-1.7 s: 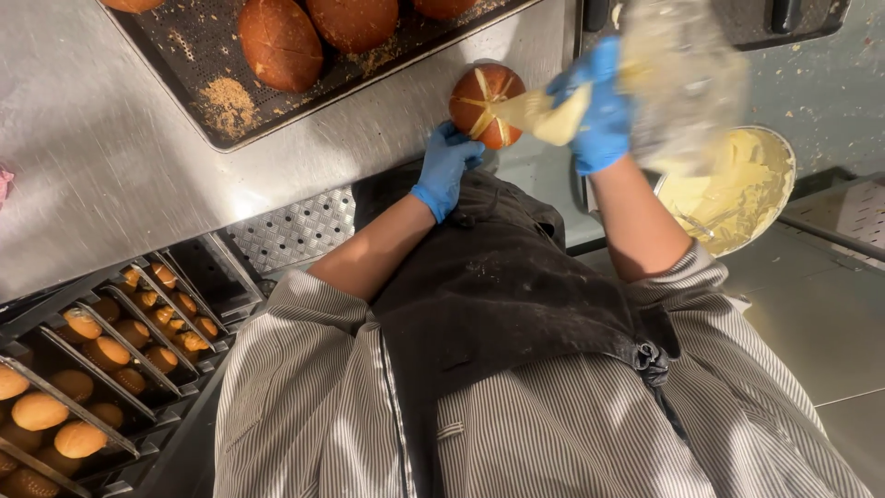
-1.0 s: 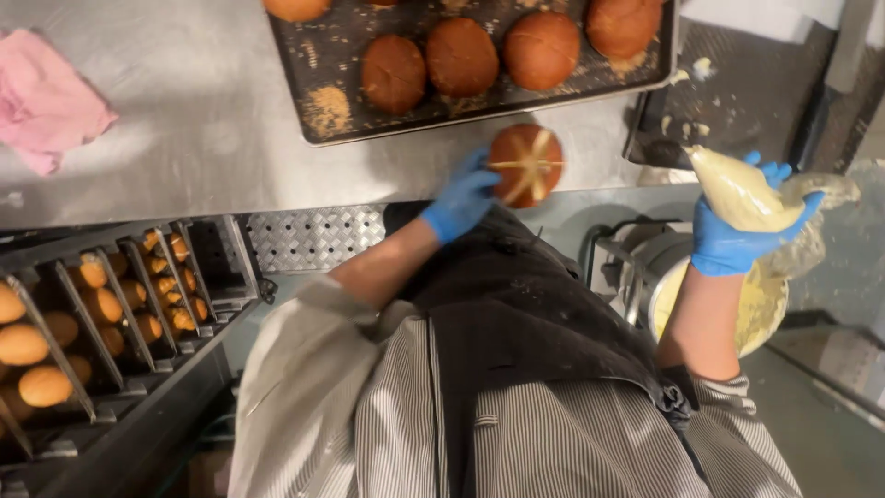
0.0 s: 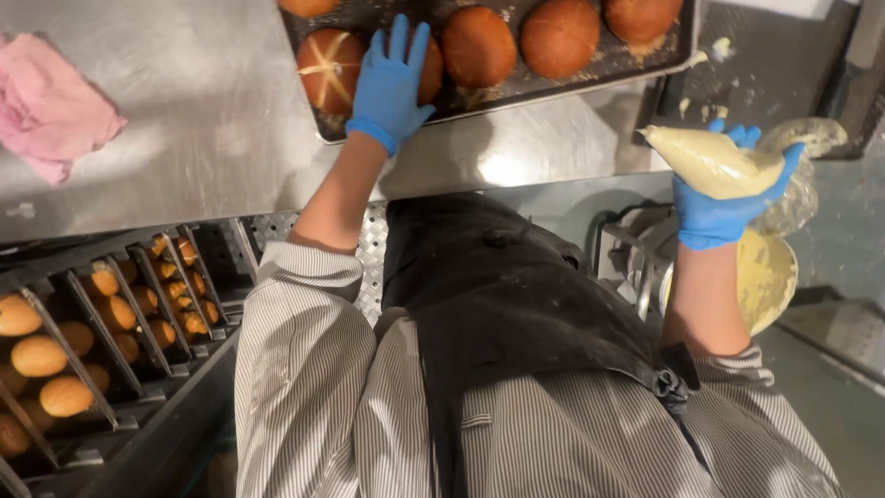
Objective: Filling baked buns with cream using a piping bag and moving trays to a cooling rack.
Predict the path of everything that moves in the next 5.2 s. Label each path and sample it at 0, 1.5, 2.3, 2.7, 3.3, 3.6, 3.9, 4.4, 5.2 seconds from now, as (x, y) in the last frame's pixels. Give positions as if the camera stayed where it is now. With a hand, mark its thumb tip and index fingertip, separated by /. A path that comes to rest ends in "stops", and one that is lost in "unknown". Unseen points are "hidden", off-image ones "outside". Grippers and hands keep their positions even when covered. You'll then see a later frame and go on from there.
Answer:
clear piping bag of cream: (719, 163) (602, 122) (590, 110) (595, 119) (595, 118) (602, 123) stops
round brown scored bun: (413, 66) (509, 128) (511, 124) (516, 127) (525, 128) (530, 129) (536, 125) stops
left hand: (428, 107)/(418, 23) (506, 180)/(496, 133) (484, 159)/(490, 132) (477, 145)/(498, 115) (488, 142)/(513, 105) (487, 155)/(511, 131) (490, 149)/(511, 113) (495, 151)/(515, 130) (494, 141)/(521, 107)
right hand: (786, 148)/(762, 135) (625, 90)/(592, 105) (596, 80)/(569, 102) (603, 89)/(569, 113) (603, 84)/(577, 110) (609, 93)/(580, 117) (615, 88)/(585, 115) (619, 99)/(589, 125) (623, 88)/(598, 111)

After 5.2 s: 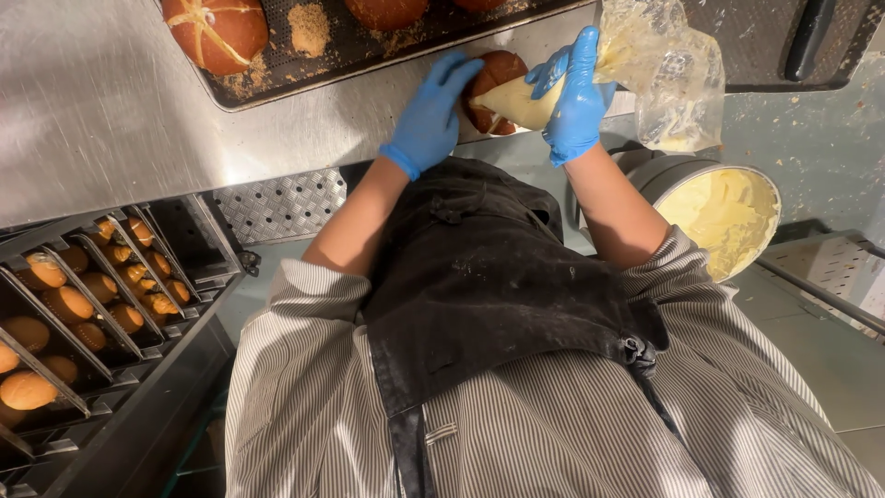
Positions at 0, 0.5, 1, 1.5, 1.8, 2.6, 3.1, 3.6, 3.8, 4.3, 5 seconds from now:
clear piping bag of cream: (570, 80) (570, 82) (581, 89) (586, 81) (638, 84) (692, 104) (700, 115) (682, 108) (681, 116) (676, 139) (629, 131)
round brown scored bun: (496, 91) (502, 89) (510, 91) (505, 89) (505, 94) (530, 97) (368, 92) (297, 29) stops
round brown scored bun: (386, 8) (386, 8) (386, 8) (386, 8) (386, 8) (386, 8) (386, 8) (386, 8) (386, 8) (457, 83) (478, 102)
left hand: (447, 111)/(472, 69) (452, 135)/(476, 103) (459, 118)/(483, 88) (473, 127)/(469, 91) (472, 121)/(476, 96) (505, 113)/(502, 89) (346, 126)/(348, 79) (308, 87)/(305, 71) (409, 96)/(364, 48) (470, 117)/(454, 24) (474, 149)/(469, 107)
right hand: (588, 36)/(561, 67) (586, 43)/(554, 73) (594, 47)/(557, 79) (604, 38)/(567, 65) (671, 32)/(631, 66) (789, 81)/(756, 26) (773, 97)/(757, 48) (737, 86)/(743, 45) (764, 91)/(736, 59) (741, 125)/(717, 95) (709, 99)/(662, 89)

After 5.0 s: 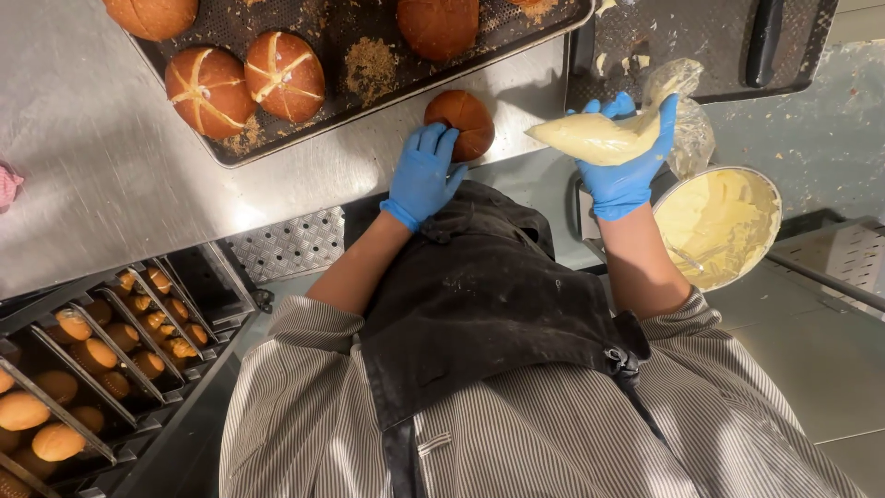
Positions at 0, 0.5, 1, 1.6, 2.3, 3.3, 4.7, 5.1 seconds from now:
clear piping bag of cream: (606, 137) (552, 121) (540, 108) (533, 104) (543, 107) (553, 105) (559, 113) (571, 116)
round brown scored bun: (459, 125) (457, 121) (466, 122) (468, 120) (480, 120) (487, 114) (495, 117) (498, 118)
left hand: (463, 168)/(453, 130) (464, 170)/(447, 126) (460, 173)/(451, 136) (447, 163)/(439, 139) (440, 168)/(460, 132) (449, 144)/(469, 97) (449, 155)/(468, 116) (462, 143)/(485, 107)
right hand: (676, 100)/(632, 96) (599, 79)/(566, 86) (536, 88)/(515, 106) (533, 76)/(516, 85) (544, 79)/(522, 106) (561, 80)/(535, 104) (565, 86)/(536, 111) (570, 92)/(545, 112)

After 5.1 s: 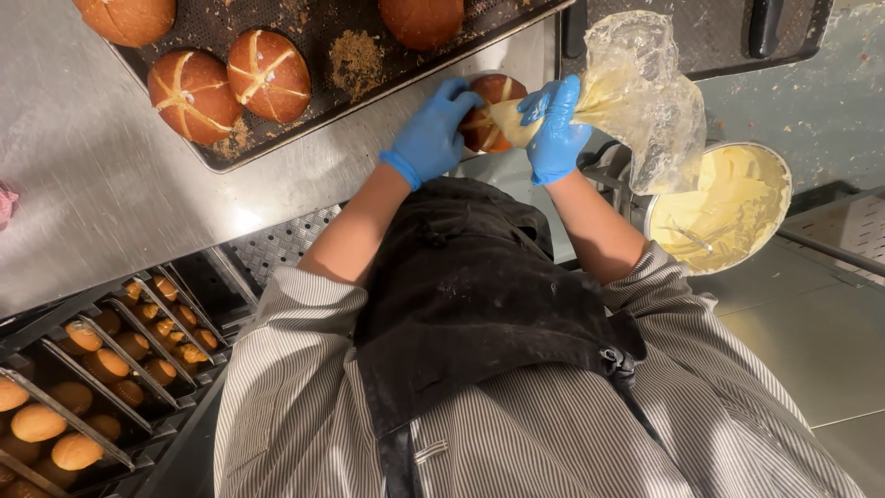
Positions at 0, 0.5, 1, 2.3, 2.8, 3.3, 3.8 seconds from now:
clear piping bag of cream: (570, 108) (566, 91) (679, 111) (692, 143) (694, 164) (691, 162) (684, 156)
round brown scored bun: (494, 113) (490, 108) (514, 113) (345, 63) stops
round brown scored bun: (422, 15) (422, 15) (422, 15) (422, 15) (442, 7) (503, 138) (495, 136)
left hand: (459, 140)/(481, 102) (457, 154)/(446, 114) (500, 150)/(492, 117) (362, 112)/(359, 100) (441, 55)/outside (483, 169)/(487, 106) (468, 168)/(465, 135)
right hand: (568, 84)/(543, 105) (567, 64)/(542, 88) (781, 79)/(735, 68) (763, 124)/(731, 112) (765, 145)/(731, 136) (764, 144)/(729, 133) (754, 136)/(721, 126)

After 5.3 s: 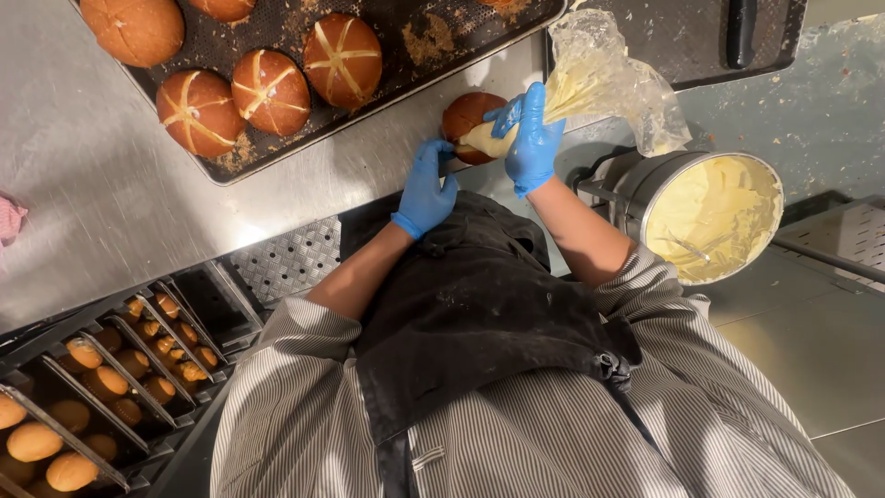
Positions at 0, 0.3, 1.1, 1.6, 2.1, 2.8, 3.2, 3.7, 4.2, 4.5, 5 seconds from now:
clear piping bag of cream: (542, 108) (543, 101) (543, 98) (552, 98) (552, 102) (554, 98) (553, 104) (640, 104) (662, 118) (642, 130) (563, 143)
left hand: (450, 174)/(447, 146) (447, 154)/(460, 115) (451, 144)/(470, 103) (449, 170)/(468, 140) (438, 146)/(460, 109) (442, 141)/(465, 96) (457, 167)/(452, 127) (472, 165)/(464, 139) (455, 157)/(479, 97) (431, 168)/(455, 132) (443, 171)/(459, 133)
right hand: (533, 88)/(510, 113) (535, 86)/(518, 97) (540, 78)/(526, 93) (543, 76)/(525, 98) (539, 85)/(520, 101) (538, 79)/(523, 96) (538, 85)/(524, 99) (664, 68)/(631, 92) (736, 82)/(696, 75) (702, 98)/(659, 95) (546, 127)/(526, 149)

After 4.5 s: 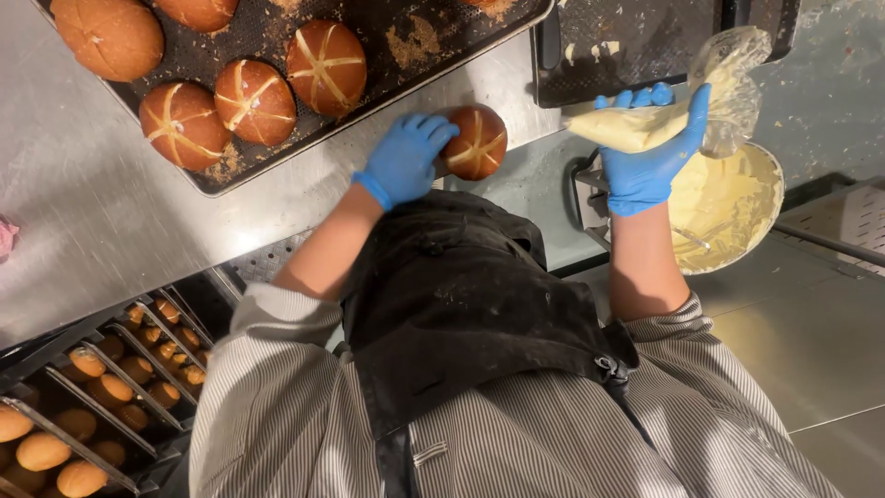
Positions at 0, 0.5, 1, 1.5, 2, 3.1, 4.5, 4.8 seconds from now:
clear piping bag of cream: (643, 126) (564, 140) (554, 132) (602, 120) (702, 165) (767, 176) outside outside
round brown scored bun: (473, 141) (481, 140) (478, 147) (478, 142) (499, 136) (447, 66) stops
left hand: (431, 166)/(454, 129) (443, 169)/(458, 131) (448, 185)/(455, 141) (463, 162)/(457, 142) (477, 144)/(473, 119) (689, 239)/(720, 133) outside outside
right hand: (704, 93)/(660, 91) (546, 124)/(526, 146) (518, 123)/(502, 138) (579, 103)/(558, 131) (751, 134)/(707, 169) (719, 157)/(679, 157) outside (843, 186)/(824, 137)

